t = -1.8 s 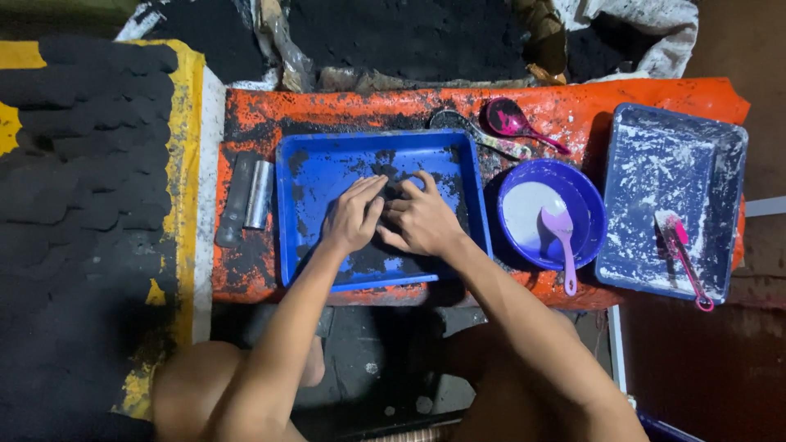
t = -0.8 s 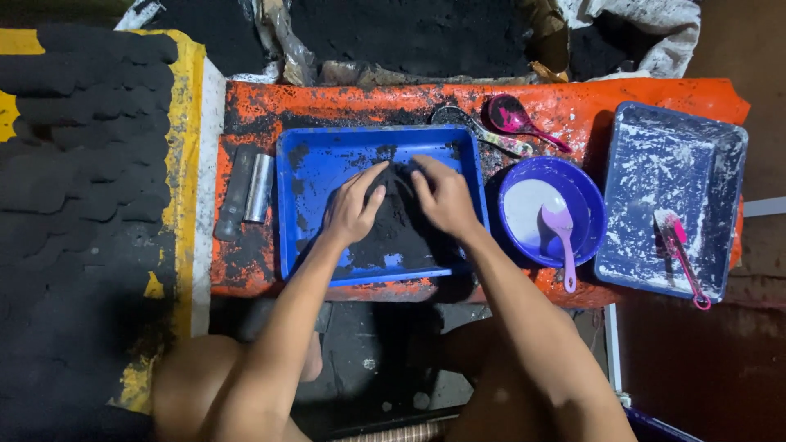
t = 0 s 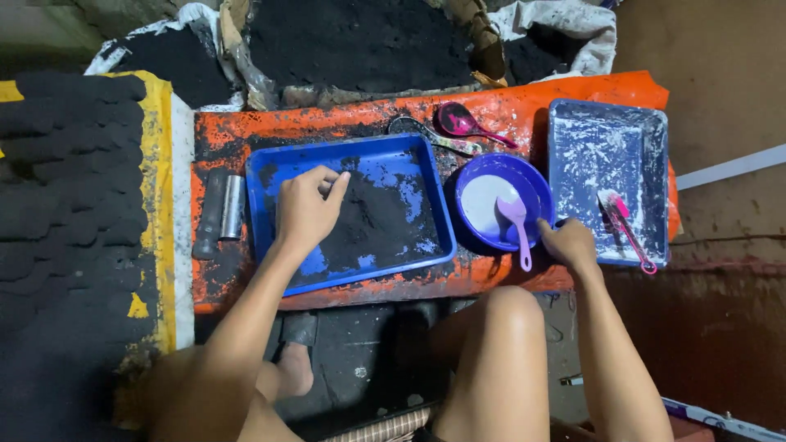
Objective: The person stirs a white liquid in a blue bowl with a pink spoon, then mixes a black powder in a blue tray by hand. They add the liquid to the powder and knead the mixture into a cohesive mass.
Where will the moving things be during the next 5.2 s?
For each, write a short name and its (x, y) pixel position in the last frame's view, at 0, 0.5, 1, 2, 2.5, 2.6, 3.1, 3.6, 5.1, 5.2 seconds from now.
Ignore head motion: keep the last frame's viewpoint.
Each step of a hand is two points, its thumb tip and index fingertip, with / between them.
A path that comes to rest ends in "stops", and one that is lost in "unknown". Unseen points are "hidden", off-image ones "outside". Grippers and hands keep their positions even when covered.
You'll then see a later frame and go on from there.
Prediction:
round blue bowl: (505, 203) (506, 200) (439, 142) (310, 127) (312, 154) (310, 157) (306, 150) (273, 134) (216, 107) (219, 108)
light pink plastic spoon: (519, 226) (519, 226) (519, 226) (373, 148) (386, 155) (384, 157) (366, 182) (372, 168) (401, 187) (401, 187)
left hand: (344, 176)/(341, 185) (336, 190)/(327, 191) (358, 150)/(352, 151) (256, 113)/(282, 130) (274, 116)/(290, 148) (272, 116)/(290, 148) (255, 116)/(287, 149) (209, 111)/(221, 141) (140, 116)/(156, 133) (142, 116)/(158, 135)
right hand: (537, 223)/(556, 233) (537, 218)/(545, 226) (483, 164)/(492, 176) (398, 173)/(395, 158) (427, 139)/(428, 124) (424, 141)/(421, 129) (398, 167)/(394, 157) (411, 153)/(412, 146) (436, 168)/(433, 169) (438, 170)/(435, 168)

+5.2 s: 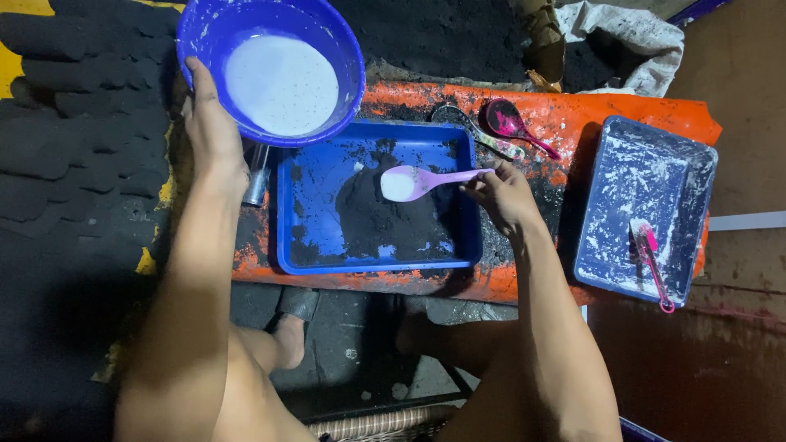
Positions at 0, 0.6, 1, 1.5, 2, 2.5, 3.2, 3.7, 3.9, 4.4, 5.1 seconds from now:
round blue bowl: (271, 66) (271, 66) (267, 62) (266, 59) (332, 85) (356, 97) (370, 114) (351, 99) (336, 90) (305, 76) (288, 66)
light pink plastic spoon: (432, 179) (433, 179) (439, 173) (456, 154) (444, 122) (466, 114) (418, 154) (415, 147) (421, 145) (432, 156) (424, 186)
left hand: (190, 60)/(196, 83) (189, 61)/(191, 82) (184, 58)/(184, 80) (187, 56)/(180, 87) (263, 73)/(248, 91) (296, 74)/(318, 80) (314, 85)/(339, 102) (288, 80)/(314, 97) (273, 74)/(268, 87) (239, 66)/(220, 83) (215, 62)/(203, 92)
right hand: (483, 172)/(480, 170) (484, 171)/(485, 165) (496, 165)/(497, 159) (519, 150)/(525, 148) (508, 134)/(516, 124) (524, 128)/(536, 113) (473, 150)/(473, 139) (474, 151)/(473, 145) (483, 151)/(484, 141) (489, 161)/(492, 152) (476, 181)/(475, 174)

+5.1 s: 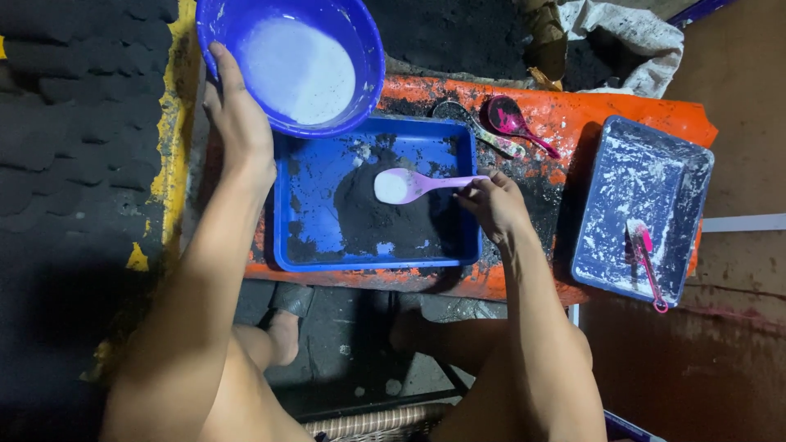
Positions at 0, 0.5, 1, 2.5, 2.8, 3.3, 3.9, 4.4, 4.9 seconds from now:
round blue bowl: (291, 56) (292, 55) (311, 63) (550, 163) (536, 176) (546, 194) stops
light pink plastic spoon: (429, 184) (435, 176) (458, 156) (567, 216) stops
black powder mixture: (379, 211) (379, 211) (379, 211) (379, 211) (379, 211) (379, 211) (393, 202) (386, 185) (394, 177)
left hand: (216, 50)/(201, 81) (217, 51)/(199, 79) (244, 60)/(225, 85) (387, 239)/(343, 178) (378, 254)/(334, 186) (383, 246)/(331, 189) (379, 236)/(332, 185) (376, 211)/(341, 170) (377, 184)/(350, 151)
right hand: (479, 180)/(478, 173) (487, 170)/(487, 161) (518, 158)/(524, 151) (582, 195)/(574, 192) (564, 210)/(562, 207) (570, 234)/(564, 239) (414, 236)/(427, 224) (406, 204)/(411, 187) (426, 166)/(426, 149)

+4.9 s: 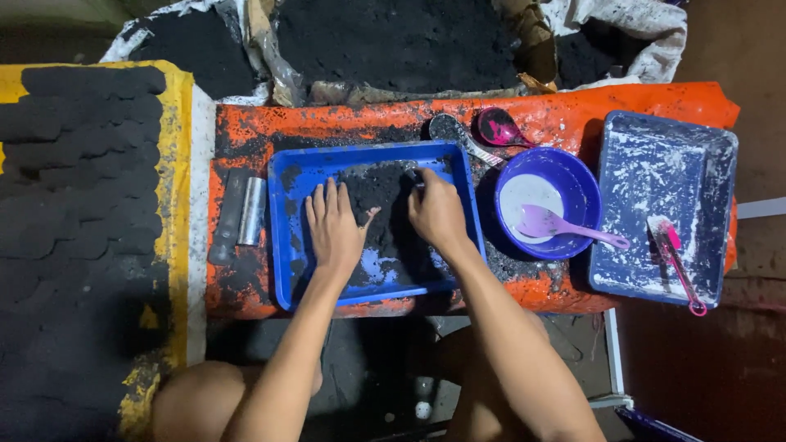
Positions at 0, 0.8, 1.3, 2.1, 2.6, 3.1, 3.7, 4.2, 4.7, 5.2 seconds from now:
black powder mixture: (384, 206) (385, 205) (377, 202) (373, 195) (368, 195) (367, 203) (382, 220) (393, 213) (392, 209) (378, 204)
left hand: (372, 214)/(341, 185) (373, 198)/(323, 174) (373, 199)/(355, 175) (364, 186)/(344, 168) (360, 186)/(348, 165) (360, 189)/(360, 182) (386, 257)/(359, 204) (361, 215)/(360, 197) (377, 185)/(366, 200) (345, 196)/(353, 176)
right hand: (415, 192)/(415, 174) (409, 199)/(417, 182) (388, 214)/(384, 179) (372, 195)/(393, 160) (360, 206)/(377, 160) (360, 205)/(364, 193) (400, 178)/(408, 188) (418, 202)/(421, 194) (399, 188)/(411, 195) (395, 186)/(404, 190)

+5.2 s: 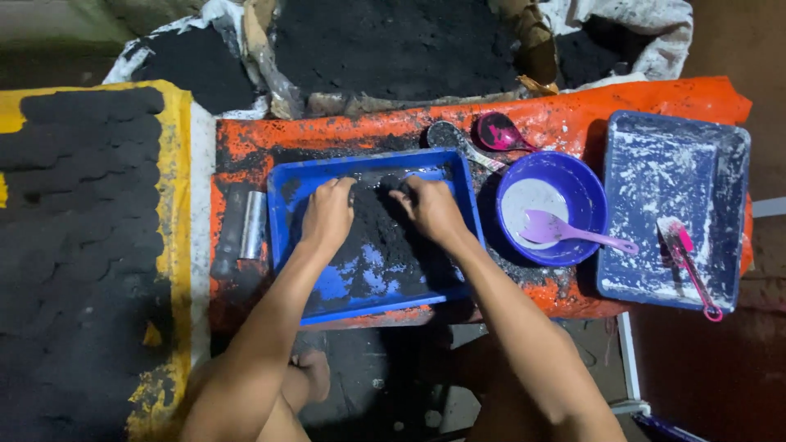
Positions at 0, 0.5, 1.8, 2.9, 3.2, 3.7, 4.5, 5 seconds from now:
black powder mixture: (378, 214) (374, 209) (371, 210) (362, 211) (373, 209) (367, 209) (368, 213) (372, 214)
left hand: (345, 207)/(352, 187) (378, 235)/(345, 189) (369, 216)/(364, 207) (367, 236)/(346, 192) (375, 231)/(347, 192) (376, 229)/(346, 190) (374, 239)/(352, 177) (370, 223)/(366, 195)
right hand: (394, 195)/(404, 199) (396, 205)/(404, 176) (376, 221)/(377, 203) (373, 199)/(369, 173) (391, 192)/(389, 172) (380, 196)/(376, 183) (367, 203)/(362, 191) (382, 215)/(374, 195)

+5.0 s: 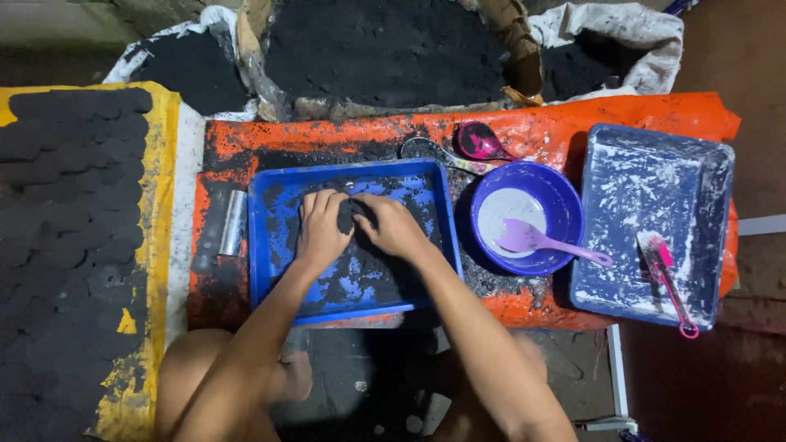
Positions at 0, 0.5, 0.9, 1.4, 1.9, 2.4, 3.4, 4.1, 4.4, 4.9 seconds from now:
black powder mixture: (349, 216) (361, 218) (342, 227) (353, 232) (353, 222) (362, 218) (351, 222) (351, 222) (347, 223) (340, 224)
left hand: (349, 225)/(346, 198) (340, 240)/(332, 225) (331, 235)/(315, 224) (333, 243)/(323, 222) (338, 244)/(337, 231) (351, 240)/(342, 229) (335, 218)/(327, 217) (337, 220)/(329, 218) (331, 209)/(320, 215) (324, 211)/(315, 212)
right hand: (356, 217)/(350, 197) (375, 236)/(379, 193) (355, 220)/(352, 204) (353, 279)/(373, 203) (374, 219)/(372, 217) (364, 196)/(381, 202) (366, 207)/(379, 216) (364, 197)/(383, 214) (363, 201)/(372, 208) (363, 210)/(379, 220)

